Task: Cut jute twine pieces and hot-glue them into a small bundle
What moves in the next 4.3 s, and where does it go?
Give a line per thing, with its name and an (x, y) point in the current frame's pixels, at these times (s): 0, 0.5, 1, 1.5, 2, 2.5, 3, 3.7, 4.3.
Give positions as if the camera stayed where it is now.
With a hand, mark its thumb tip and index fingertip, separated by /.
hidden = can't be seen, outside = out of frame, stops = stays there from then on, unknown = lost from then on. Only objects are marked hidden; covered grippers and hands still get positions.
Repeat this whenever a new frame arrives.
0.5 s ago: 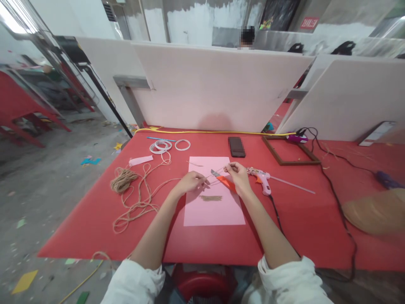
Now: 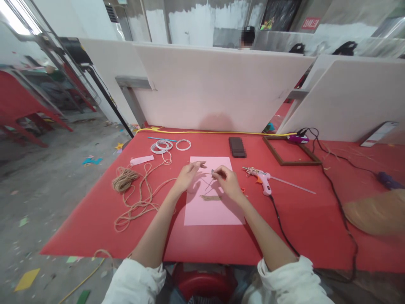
left hand: (202, 165)/(207, 167) (215, 177)/(215, 181) (217, 179)/(217, 183) (210, 181)/(208, 186) (191, 191)/(196, 191) (190, 195)/(197, 197) (190, 196)/(199, 197) (191, 195)/(198, 195) (199, 194)/(198, 193)
right hand: (213, 173)/(215, 176) (217, 170)/(218, 168) (218, 168)/(219, 169) (215, 178)/(214, 182) (220, 191)/(219, 194) (220, 195)/(216, 197) stops

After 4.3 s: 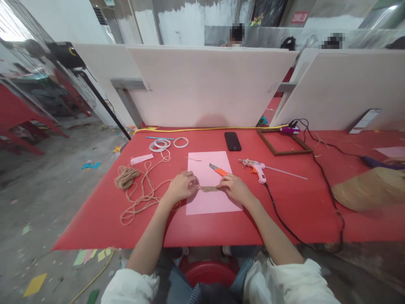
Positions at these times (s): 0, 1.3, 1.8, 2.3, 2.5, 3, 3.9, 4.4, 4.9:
orange utility knife: (221, 171) (221, 171) (221, 171) (221, 171) (221, 171) (219, 170) (218, 170) (218, 169) (225, 161)
left hand: (198, 187)/(197, 186) (197, 186)/(196, 187) (207, 162)/(206, 165) (212, 163)/(212, 170) (211, 165)/(211, 175) (202, 168)/(205, 175) (203, 172)/(203, 173) (200, 172)/(203, 172) (213, 182)/(215, 182)
right hand: (219, 186)/(215, 189) (200, 186)/(200, 186) (206, 164)/(207, 166) (211, 164)/(210, 165) (211, 164)/(211, 166) (215, 172)/(221, 169) (214, 173)/(219, 171) (215, 171)/(217, 166) (222, 162)/(225, 160)

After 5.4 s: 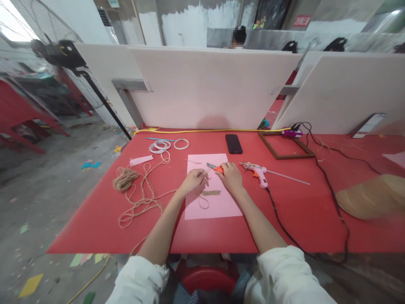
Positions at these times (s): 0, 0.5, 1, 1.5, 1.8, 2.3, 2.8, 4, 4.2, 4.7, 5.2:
pink hot glue gun: (259, 171) (259, 171) (259, 171) (259, 171) (259, 171) (260, 172) (257, 179) (228, 187) (228, 188) (223, 186) (220, 184)
short jute twine piece: (208, 177) (209, 180) (208, 186) (209, 191) (212, 191) (210, 189) (205, 182) stops
left hand: (206, 173)/(207, 180) (208, 175)/(208, 183) (191, 176)/(194, 181) (177, 179)/(178, 173) (203, 189)/(202, 189) (201, 187)/(199, 188) (197, 182)/(199, 181) (201, 192)/(200, 191) (202, 189)/(201, 189) stops
right hand: (217, 170)/(219, 168) (211, 174)/(212, 176) (213, 180)/(214, 183) (218, 188)/(218, 190) (231, 181)/(230, 181) (257, 174)/(262, 177) (260, 181)/(254, 183) (227, 187)/(225, 194) (226, 188)/(224, 196) (219, 188)/(221, 197) (216, 186)/(221, 196)

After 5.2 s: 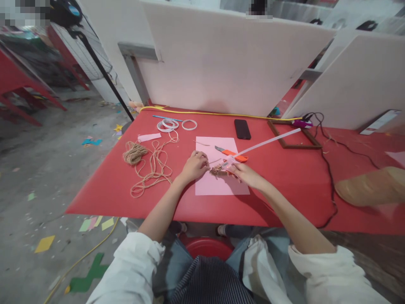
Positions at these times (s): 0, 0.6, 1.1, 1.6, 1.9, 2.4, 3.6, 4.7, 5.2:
pink hot glue gun: (229, 164) (227, 164) (227, 165) (232, 163) (239, 165) (240, 164) (240, 164) (240, 165) (242, 168)
left hand: (209, 167)/(208, 168) (208, 167)/(208, 168) (208, 167)/(208, 168) (207, 165)/(208, 167) (205, 174)/(210, 170) (207, 169)/(207, 171) (206, 174)/(209, 168) (207, 183)/(210, 171) (206, 185)/(207, 172)
right hand: (225, 165)/(228, 175) (225, 166)/(226, 175) (225, 167)/(224, 172) (230, 165)/(230, 173) (239, 162)/(233, 170) (240, 161)/(233, 171) (239, 162)/(233, 172) (239, 163)/(236, 172) (240, 169)/(237, 178)

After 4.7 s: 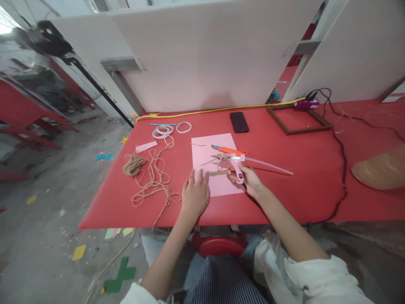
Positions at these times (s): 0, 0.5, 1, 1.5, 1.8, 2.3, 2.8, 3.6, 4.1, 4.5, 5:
pink hot glue gun: (235, 163) (238, 167) (231, 163) (229, 162) (228, 161) (229, 161) (230, 161) (232, 162) (235, 161) (247, 163) (245, 164)
left hand: (206, 185)/(208, 172) (204, 188)/(205, 173) (204, 187)/(205, 174) (204, 188)/(206, 174) (205, 189)/(208, 174) (205, 190)/(208, 174) (206, 190)/(210, 173) (205, 190)/(209, 174) (205, 190)/(209, 174) (204, 187)/(204, 172) (219, 191)/(221, 178)
right hand: (235, 161)/(233, 170) (236, 167)/(235, 176) (227, 165)/(235, 175) (224, 163)/(234, 175) (224, 163)/(234, 175) (225, 164)/(236, 175) (228, 166)/(237, 175) (232, 167)/(240, 175) (233, 165)/(241, 174) (244, 164)/(255, 176) (246, 166)/(244, 172)

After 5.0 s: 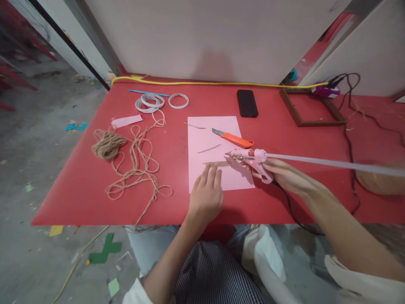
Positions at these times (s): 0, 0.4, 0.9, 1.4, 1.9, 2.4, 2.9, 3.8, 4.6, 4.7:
pink hot glue gun: (256, 160) (253, 157) (249, 156) (247, 155) (246, 153) (248, 154) (260, 157) (262, 155) (253, 150) (250, 149)
left hand: (217, 187)/(221, 171) (217, 187)/(221, 174) (217, 187)/(220, 174) (217, 187)/(221, 174) (216, 187)/(220, 174) (216, 187)/(220, 175) (218, 187)/(222, 174) (217, 187)/(220, 175) (207, 213)/(206, 191) (211, 216)/(206, 191)
right hand: (259, 163)/(251, 167) (255, 159)/(249, 170) (249, 157)/(252, 170) (247, 155)/(249, 168) (244, 153)/(249, 167) (249, 153)/(254, 167) (261, 160)/(256, 163) (251, 165)/(267, 158) (254, 159)/(259, 151) (252, 158)/(256, 152)

